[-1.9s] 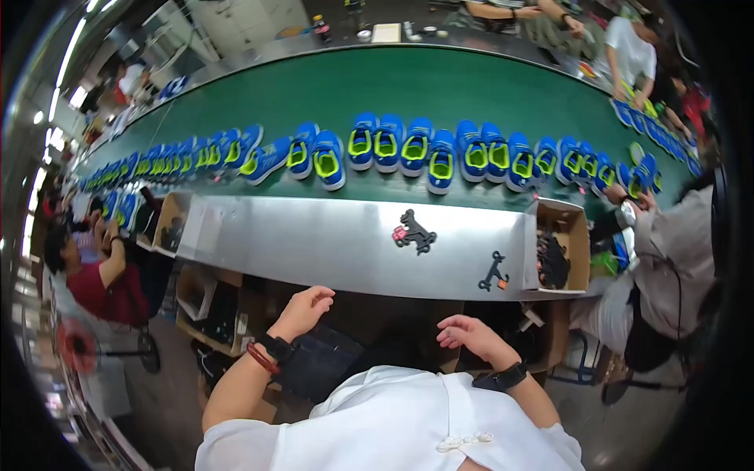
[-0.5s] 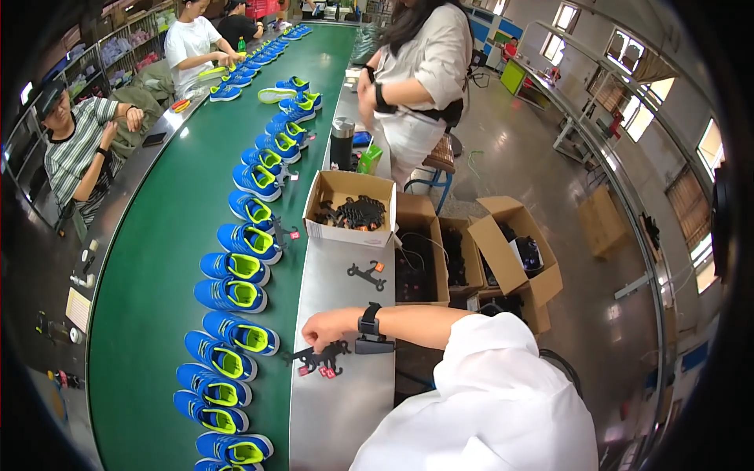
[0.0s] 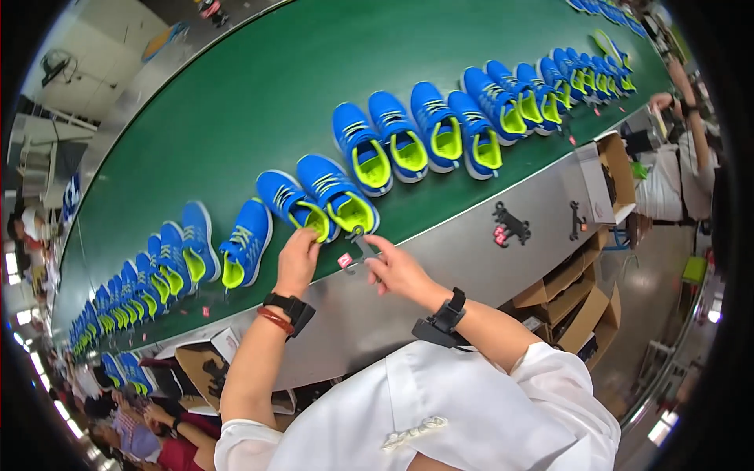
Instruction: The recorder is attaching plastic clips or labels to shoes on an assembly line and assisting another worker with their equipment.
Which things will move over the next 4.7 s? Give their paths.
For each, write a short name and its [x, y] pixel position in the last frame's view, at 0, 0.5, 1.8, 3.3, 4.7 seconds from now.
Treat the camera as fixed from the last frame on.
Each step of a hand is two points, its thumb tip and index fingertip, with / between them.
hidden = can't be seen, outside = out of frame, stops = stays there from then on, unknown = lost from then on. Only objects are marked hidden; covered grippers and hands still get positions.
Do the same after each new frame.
black shoe hanger with pink label: [360, 250] [346, 254] [322, 259] hidden hidden
blue sneaker with lime lining: [292, 205] [293, 206] [288, 217] [267, 208] [267, 208]
blue sneaker with lime lining: [337, 194] [337, 194] [321, 192] [306, 180] hidden
blue sneaker with lime lining: [362, 148] [362, 148] [362, 148] [362, 148] [331, 169]
left hand: [318, 246]/[314, 237] [324, 247]/[319, 239] [308, 271]/[316, 262] [347, 223]/[347, 191] [349, 209]/[346, 209]
right hand: [367, 264]/[363, 244] [356, 263]/[356, 242] [348, 250]/[347, 236] [498, 207]/[497, 203] [499, 197]/[492, 199]

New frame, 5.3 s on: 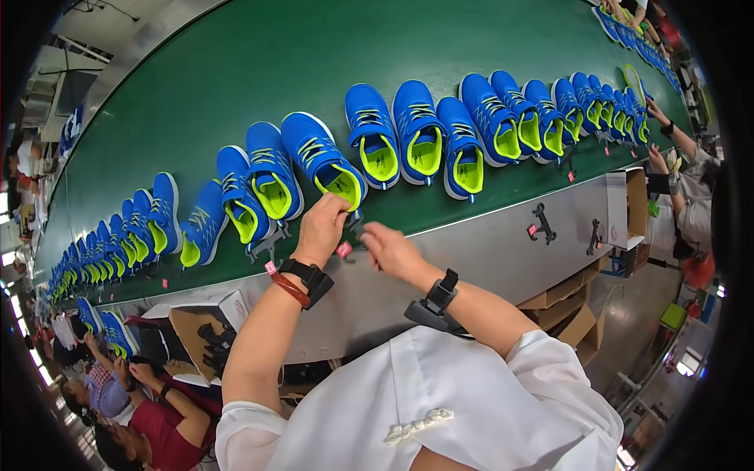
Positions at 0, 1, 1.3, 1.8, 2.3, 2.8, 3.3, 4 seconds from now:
black shoe hanger with pink label: [355, 239] [356, 210] stops
black shoe hanger with pink label: [542, 224] [542, 224] [542, 224] [542, 224] [547, 219] [471, 224] [449, 213] [448, 215]
blue sneaker with lime lining: [372, 135] [369, 137] [374, 129] [353, 144] stops
blue sneaker with lime lining: [418, 132] [418, 132] [418, 132] [418, 132] [412, 135] [417, 147] stops
blue sneaker with lime lining: [461, 147] [461, 147] [461, 147] [461, 147] [454, 147] [443, 142] stops
left hand: [345, 214]/[347, 207] [332, 222]/[343, 209] [336, 224]/[348, 209] [394, 215]/[409, 187] [441, 192]/[442, 169] [418, 198]/[424, 183] [422, 199]/[425, 188] [436, 214]/[452, 192]
right hand: [371, 227]/[368, 228] [381, 202]/[382, 188] [378, 193]/[375, 187] [521, 208]/[524, 200] [552, 231]/[557, 218] [484, 233]/[472, 220] [460, 223]/[449, 210] [468, 198]/[455, 184]

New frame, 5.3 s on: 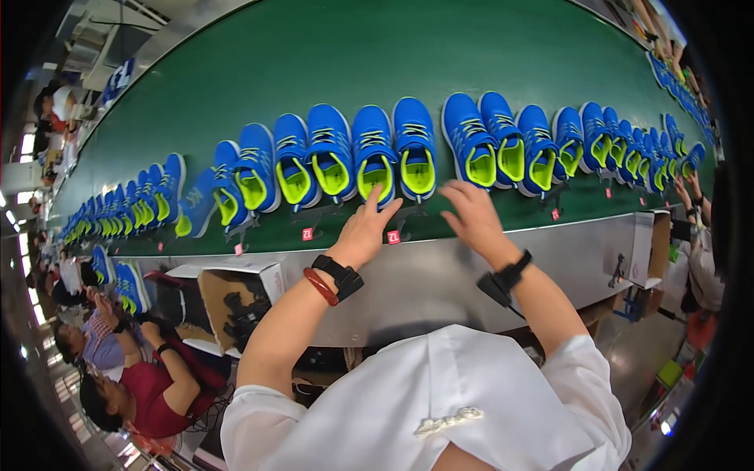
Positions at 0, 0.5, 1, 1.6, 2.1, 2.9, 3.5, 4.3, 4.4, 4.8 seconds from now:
large bundle of black hangers: hidden hidden hidden hidden [559, 277] [563, 272] [593, 290] [573, 279] [567, 281] [543, 329]
left hand: [372, 231]/[398, 201] [387, 232]/[420, 215] [530, 270]/[540, 271] [541, 250]/[539, 249] [540, 250]/[540, 249] [538, 250]/[538, 245] [581, 305]/[583, 290] [577, 295]/[573, 264] [574, 297]/[566, 268] [532, 337]/[558, 300]
right hand: [449, 217]/[446, 192] [560, 282]/[556, 282] [562, 310]/[561, 309] [565, 277]/[564, 290] [557, 279]/[551, 277] [563, 270]/[561, 266] [589, 317]/[589, 297] [583, 284]/[597, 257] [583, 302]/[581, 268] [551, 334]/[552, 314]

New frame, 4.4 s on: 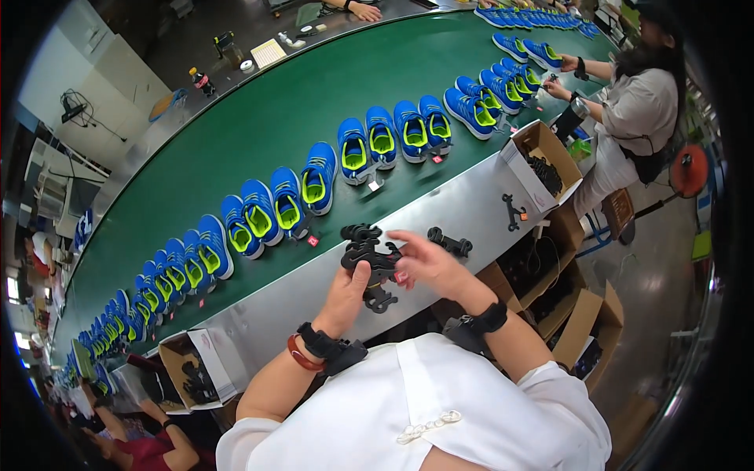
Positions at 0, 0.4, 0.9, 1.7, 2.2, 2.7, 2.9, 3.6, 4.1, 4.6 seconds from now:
large bundle of black hangers: [370, 256] [357, 308] [312, 256] [386, 238] [414, 270] [392, 251] [401, 254] [440, 242] [414, 239] [383, 276]
left hand: [368, 263]/[373, 247] [368, 316]/[352, 272] [345, 275]/[351, 258] [388, 245]/[397, 245] [396, 291]/[403, 256] [387, 270]/[381, 248] [390, 273]/[383, 269] [417, 253]/[412, 245] [420, 263]/[409, 249] [336, 289]/[332, 278]
right hand: [402, 263]/[397, 238] [381, 305]/[364, 287] [350, 272]/[336, 249] [401, 261]/[394, 244] [427, 237]/[426, 231] [482, 283]/[482, 283] [466, 258]/[466, 256] [567, 184]/[564, 184] [409, 245]/[394, 251] [390, 281]/[393, 278]

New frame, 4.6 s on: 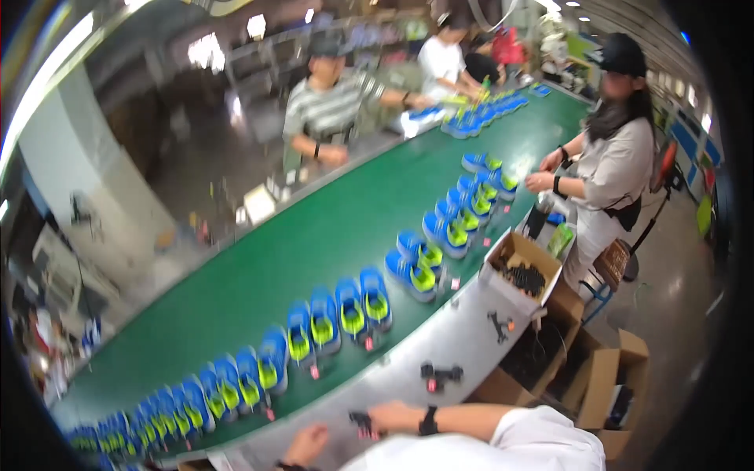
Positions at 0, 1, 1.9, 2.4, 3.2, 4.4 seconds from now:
large bundle of black hangers: [365, 424] [342, 410] stops
black shoe hanger with pink label: hidden [321, 393] [247, 426] [215, 436] [209, 439] [203, 431]
blue sneaker with lime lining: [251, 375] [251, 375] [251, 375] [251, 375] [251, 375] [186, 389]
left hand: [327, 435]/[324, 425] [217, 422]/[216, 413] [208, 424]/[211, 420] [200, 428]/[204, 424] [196, 428]/[200, 422] [195, 439]/[202, 431]
right hand: [375, 425]/[379, 421] [317, 398]/[328, 396] [212, 426]/[211, 433] [214, 434]/[214, 435] [205, 434]/[206, 439] [213, 424]/[211, 417]

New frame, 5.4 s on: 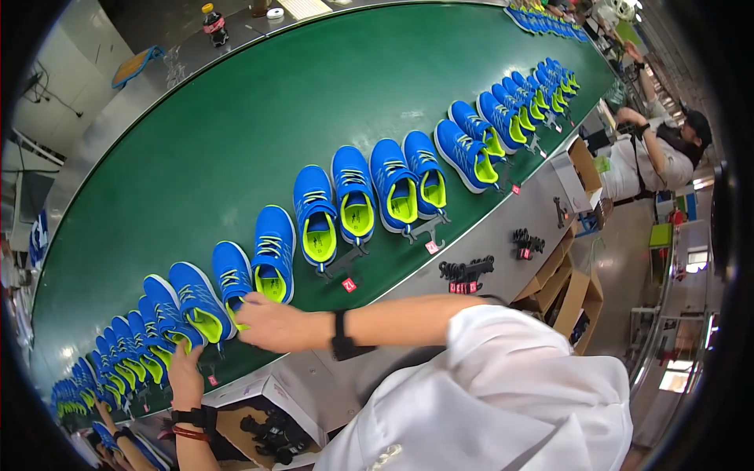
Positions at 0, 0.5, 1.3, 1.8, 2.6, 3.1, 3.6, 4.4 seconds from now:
black shoe hanger with pink label: hidden hidden hidden [492, 251] [468, 277] [476, 279] [498, 265] [569, 251]
left hand: [190, 365]/[197, 348] [347, 307]/[356, 300] [423, 307]/[430, 300] [400, 275]/[407, 260] [362, 247]/[341, 235] [368, 246]/[362, 233] [496, 276]/[493, 268] [570, 261]/[566, 260]
right hand: [256, 344]/[253, 341] [467, 281]/[466, 264] [461, 267]/[458, 260] [499, 254]/[497, 255] [472, 277]/[469, 274] [482, 277]/[479, 278] [513, 271]/[502, 274] [616, 208]/[614, 207]

